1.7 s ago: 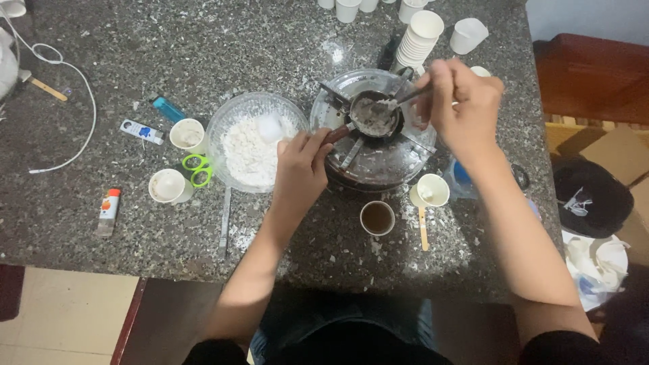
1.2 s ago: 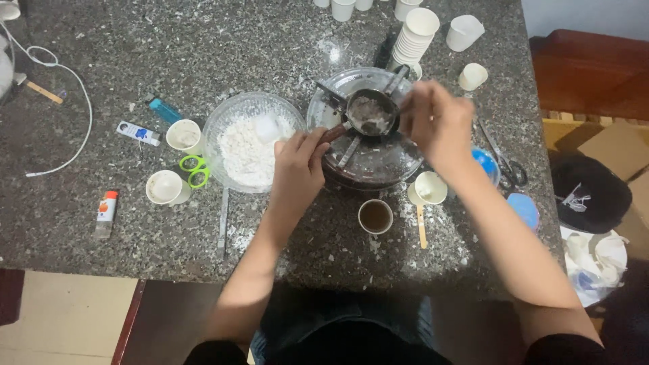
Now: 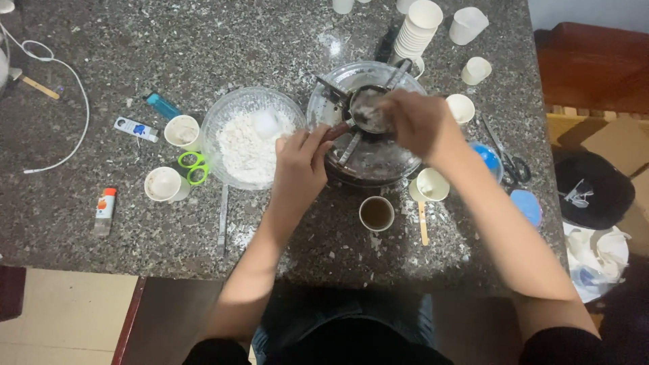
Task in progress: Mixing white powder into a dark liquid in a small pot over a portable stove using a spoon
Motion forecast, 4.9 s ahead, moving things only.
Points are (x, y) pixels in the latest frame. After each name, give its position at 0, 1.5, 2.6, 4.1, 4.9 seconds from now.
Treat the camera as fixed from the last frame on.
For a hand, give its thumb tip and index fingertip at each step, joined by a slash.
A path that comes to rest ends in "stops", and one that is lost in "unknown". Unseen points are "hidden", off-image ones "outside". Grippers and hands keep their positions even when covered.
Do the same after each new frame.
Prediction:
metal spoon: (381, 107) (387, 105) (411, 92) (399, 114) (393, 113)
right hand: (410, 85)/(401, 103) (391, 94)/(390, 111) (426, 65)/(420, 91) (396, 114)/(410, 123) (393, 118)/(393, 124)

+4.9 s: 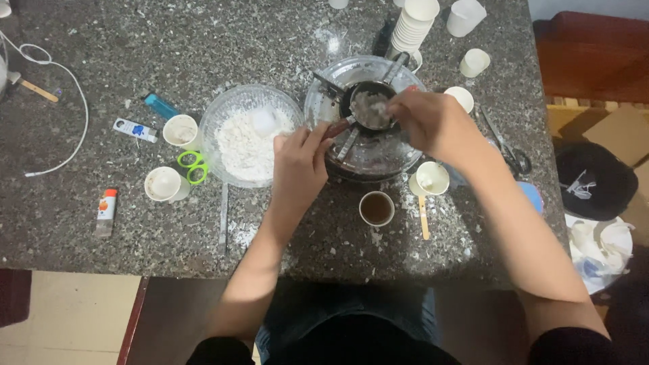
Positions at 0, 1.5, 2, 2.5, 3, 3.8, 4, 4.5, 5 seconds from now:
metal spoon: (389, 106) (402, 88) (390, 95) (381, 106) (384, 97) (394, 91) (385, 112) (377, 108) (387, 90)
right hand: (390, 112)/(391, 117) (423, 74)/(405, 97) (397, 92)/(390, 99) (380, 107)/(379, 112) (385, 89)/(383, 106) (403, 78)/(395, 99) (392, 97)/(388, 115) (386, 93)/(384, 114) (387, 84)/(388, 104)

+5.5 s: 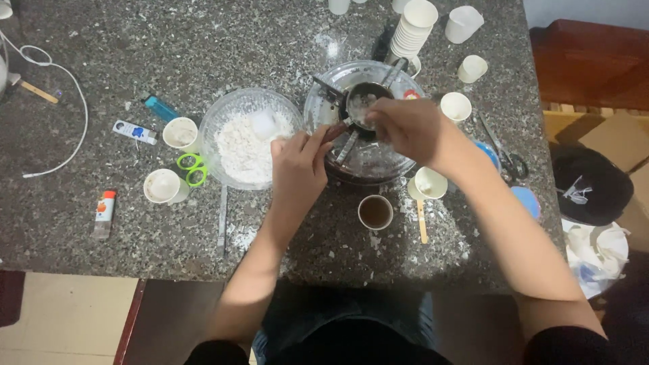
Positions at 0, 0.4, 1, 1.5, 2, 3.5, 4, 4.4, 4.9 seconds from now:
metal spoon: (373, 115) (387, 115) (385, 98) (376, 103) (384, 92) (387, 102) (382, 95) (397, 94) (398, 91)
left hand: (331, 144)/(327, 130) (330, 143)/(327, 129) (329, 142)/(326, 128) (329, 142)/(326, 128) (329, 143)/(325, 129) (325, 135)/(324, 116) (325, 139)/(325, 121) stops
right hand: (369, 120)/(374, 129) (387, 107)/(389, 128) (394, 99)/(385, 112) (383, 106)/(386, 118) (385, 93)/(378, 101) (402, 88)/(397, 104) (393, 73)/(387, 91) (425, 60)/(403, 87) (427, 58)/(405, 81)

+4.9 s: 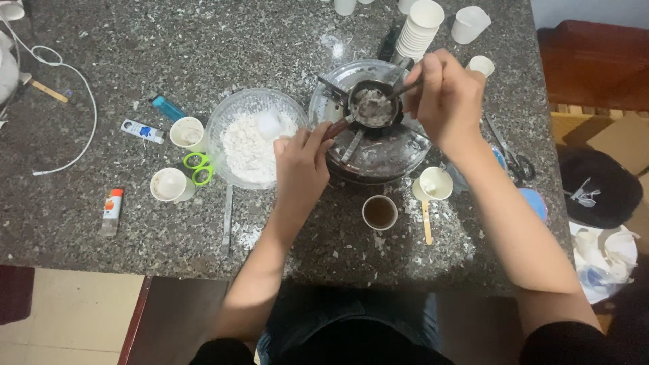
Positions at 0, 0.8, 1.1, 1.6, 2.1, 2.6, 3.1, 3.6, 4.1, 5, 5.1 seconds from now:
metal spoon: (404, 90) (395, 101) (410, 90) (430, 100) (422, 88) (387, 89) (406, 82) (392, 88) (394, 92) (378, 100) (383, 104)
right hand: (433, 57)/(411, 81) (417, 87)/(409, 112) (451, 54)/(429, 77) (470, 40)/(446, 75) (469, 31)/(441, 67) (389, 71)/(386, 90) (417, 53)/(407, 76) (404, 66)/(394, 87) (406, 76)/(399, 101) (379, 104)/(380, 112) (384, 100)/(395, 121)

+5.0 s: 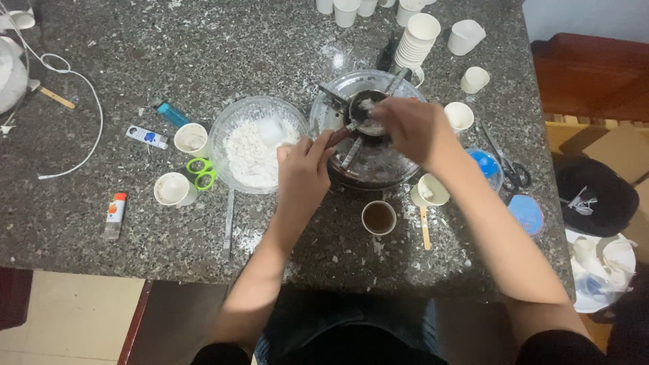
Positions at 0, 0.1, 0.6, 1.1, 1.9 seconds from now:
metal spoon: (377, 108) (382, 112) (399, 115) (389, 104) (385, 105)
right hand: (378, 112)/(379, 120) (383, 108)/(394, 129) (430, 113)/(410, 102) (400, 88)/(389, 103) (391, 93)/(383, 100)

